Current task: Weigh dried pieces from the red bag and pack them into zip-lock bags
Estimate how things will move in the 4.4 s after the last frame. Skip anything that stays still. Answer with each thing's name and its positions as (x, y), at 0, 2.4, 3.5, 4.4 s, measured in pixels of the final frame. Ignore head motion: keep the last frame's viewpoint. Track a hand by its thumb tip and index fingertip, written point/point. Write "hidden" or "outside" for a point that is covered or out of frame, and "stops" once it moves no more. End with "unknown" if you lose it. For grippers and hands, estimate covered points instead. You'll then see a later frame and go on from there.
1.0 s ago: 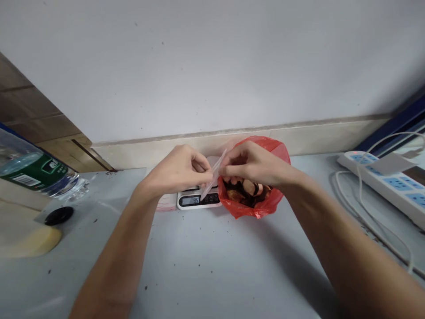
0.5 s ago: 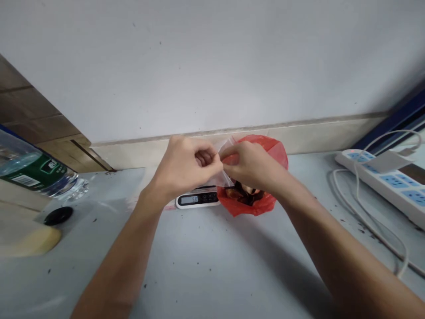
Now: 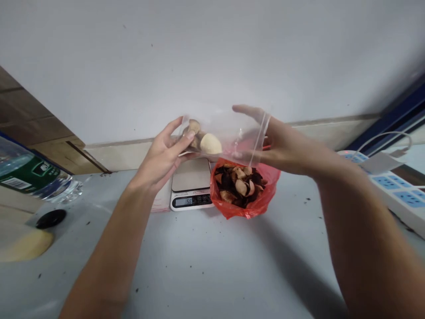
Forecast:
clear zip-lock bag: (224, 135) (230, 162) (135, 189) (152, 195)
left hand: (199, 131)/(191, 121) (211, 143)/(203, 140) (128, 180)/(126, 185) (178, 176)/(179, 174)

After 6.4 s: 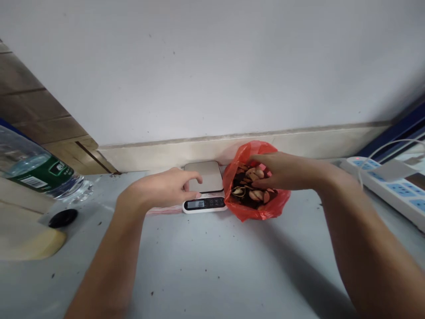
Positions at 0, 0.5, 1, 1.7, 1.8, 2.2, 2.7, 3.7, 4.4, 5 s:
bunch of tan and brown dried peel pieces: hidden hidden hidden (260, 171) (260, 171) (263, 173) (262, 171) (206, 178) (203, 176) (198, 178)
left hand: (196, 196)/(199, 185) (198, 194)/(198, 183) (198, 193)/(200, 182) (198, 193)/(200, 180) (199, 193)/(201, 179) (198, 193)/(200, 179) (196, 193)/(199, 179) (183, 182)/(183, 174) (164, 203)/(173, 184) (150, 193)/(167, 188)
right hand: (255, 182)/(258, 183) (258, 193)/(249, 190) (259, 188)/(246, 181) (266, 169)/(262, 172) (265, 169)/(262, 172) (260, 166)/(257, 170) (263, 174)/(266, 177) (214, 166)/(213, 162) (210, 170)/(192, 165) (222, 172)/(206, 166)

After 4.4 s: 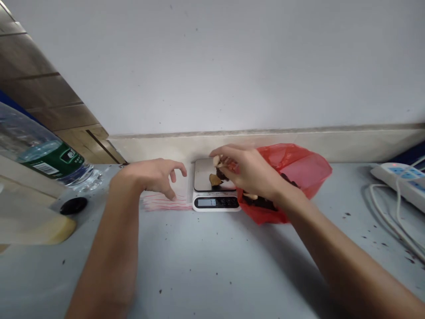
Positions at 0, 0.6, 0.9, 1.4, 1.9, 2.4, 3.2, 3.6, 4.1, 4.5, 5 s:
clear zip-lock bag: (171, 188) (171, 188) (171, 188) (192, 165) (191, 159) (189, 165) (186, 168) (187, 167) (187, 167) (186, 168) (181, 169)
bunch of tan and brown dried peel pieces: (220, 174) (214, 175) (214, 175) (214, 175) (214, 175) (214, 175) (214, 175) (214, 175) (214, 175) (214, 175) (206, 173)
single tan dried peel piece: hidden (226, 169) (226, 169) (226, 169) (226, 169) (222, 168) (222, 153) (224, 152) (223, 154) hidden hidden
left hand: (175, 199)/(183, 179) (161, 188)/(177, 183) (165, 178)/(180, 169) (197, 153)/(190, 144) (209, 186)/(202, 140) (205, 185)/(200, 154) (198, 188)/(195, 158) (200, 188)/(195, 156) (200, 188)/(196, 155) (195, 191)/(192, 155) (191, 190)/(189, 156)
right hand: (225, 167)/(205, 161) (237, 170)/(219, 162) (233, 157)/(218, 152) (199, 164)/(205, 173) (223, 150)/(220, 149) (223, 173)/(221, 180) (222, 150)/(221, 161) (228, 151)/(230, 162) (222, 152)/(223, 160) (254, 158)/(249, 163) (209, 191)/(205, 169)

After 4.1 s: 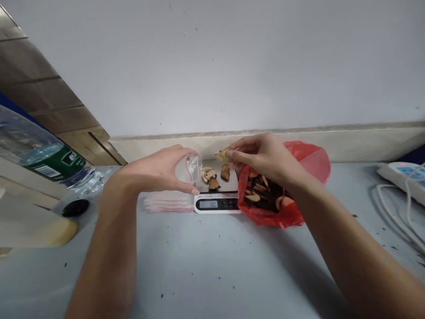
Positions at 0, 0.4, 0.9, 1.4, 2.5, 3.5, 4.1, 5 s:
clear zip-lock bag: (188, 168) (187, 169) (182, 171) (185, 172) (201, 154) (225, 170) (215, 166) (216, 168)
bunch of tan and brown dried peel pieces: (214, 177) (214, 177) (207, 174) (210, 180) (214, 148) (229, 191) (212, 183) (216, 188)
left hand: (201, 191)/(197, 157) (196, 193)/(193, 156) (192, 193)/(190, 157) (197, 192)/(194, 164) (228, 176)/(219, 146) (219, 138)/(213, 137) (214, 137)/(216, 142) (219, 139)/(217, 146)
right hand: (223, 153)/(225, 161) (256, 159)/(250, 163) (211, 193)/(206, 170) (225, 179)/(219, 189) (207, 155)/(209, 137) (227, 145)/(249, 141) (219, 146)/(222, 147) (207, 149)/(226, 153)

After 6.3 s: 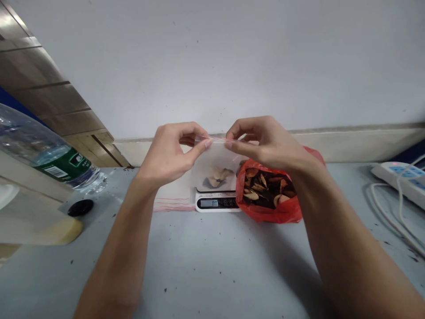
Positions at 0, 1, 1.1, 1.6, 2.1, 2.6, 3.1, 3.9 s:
clear zip-lock bag: (217, 165) (216, 167) (215, 166) (216, 166) (217, 168) (245, 165) (319, 189) hidden
left hand: (215, 142)/(211, 148) (202, 144)/(201, 153) (198, 144)/(197, 153) (195, 148)/(193, 155) (206, 147)/(204, 153) (272, 141)/(282, 140) (296, 190)/(297, 192) (248, 184)/(243, 193)
right hand: (221, 147)/(228, 151) (228, 144)/(235, 148) (233, 144)/(239, 148) (240, 144)/(246, 149) (223, 150)/(219, 153) (251, 161)/(254, 169) (323, 193)/(296, 171) unknown

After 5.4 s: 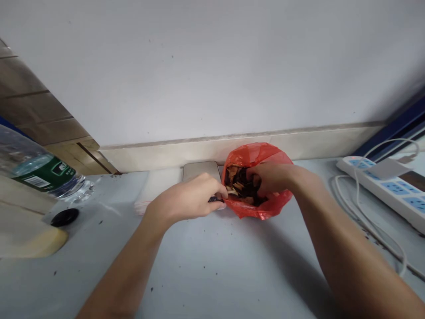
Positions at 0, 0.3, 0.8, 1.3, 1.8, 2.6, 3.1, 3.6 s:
bunch of dark and cream dried peel pieces: hidden (257, 176) (243, 165) (196, 174) (199, 172) (203, 174) (203, 177) (203, 177)
left hand: (221, 205)/(229, 213) (227, 201)/(230, 209) (182, 188)/(183, 181) (177, 189)/(178, 181) (177, 176)/(182, 168) (177, 183)/(179, 174) (173, 186)/(173, 179) (156, 203)/(161, 197)
right hand: (266, 194)/(249, 187) (263, 184)/(250, 183) (231, 170)/(222, 165) (200, 182)/(190, 169) (202, 161)/(203, 164) (189, 163)/(210, 171) (203, 157)/(202, 154) (240, 169)/(239, 172)

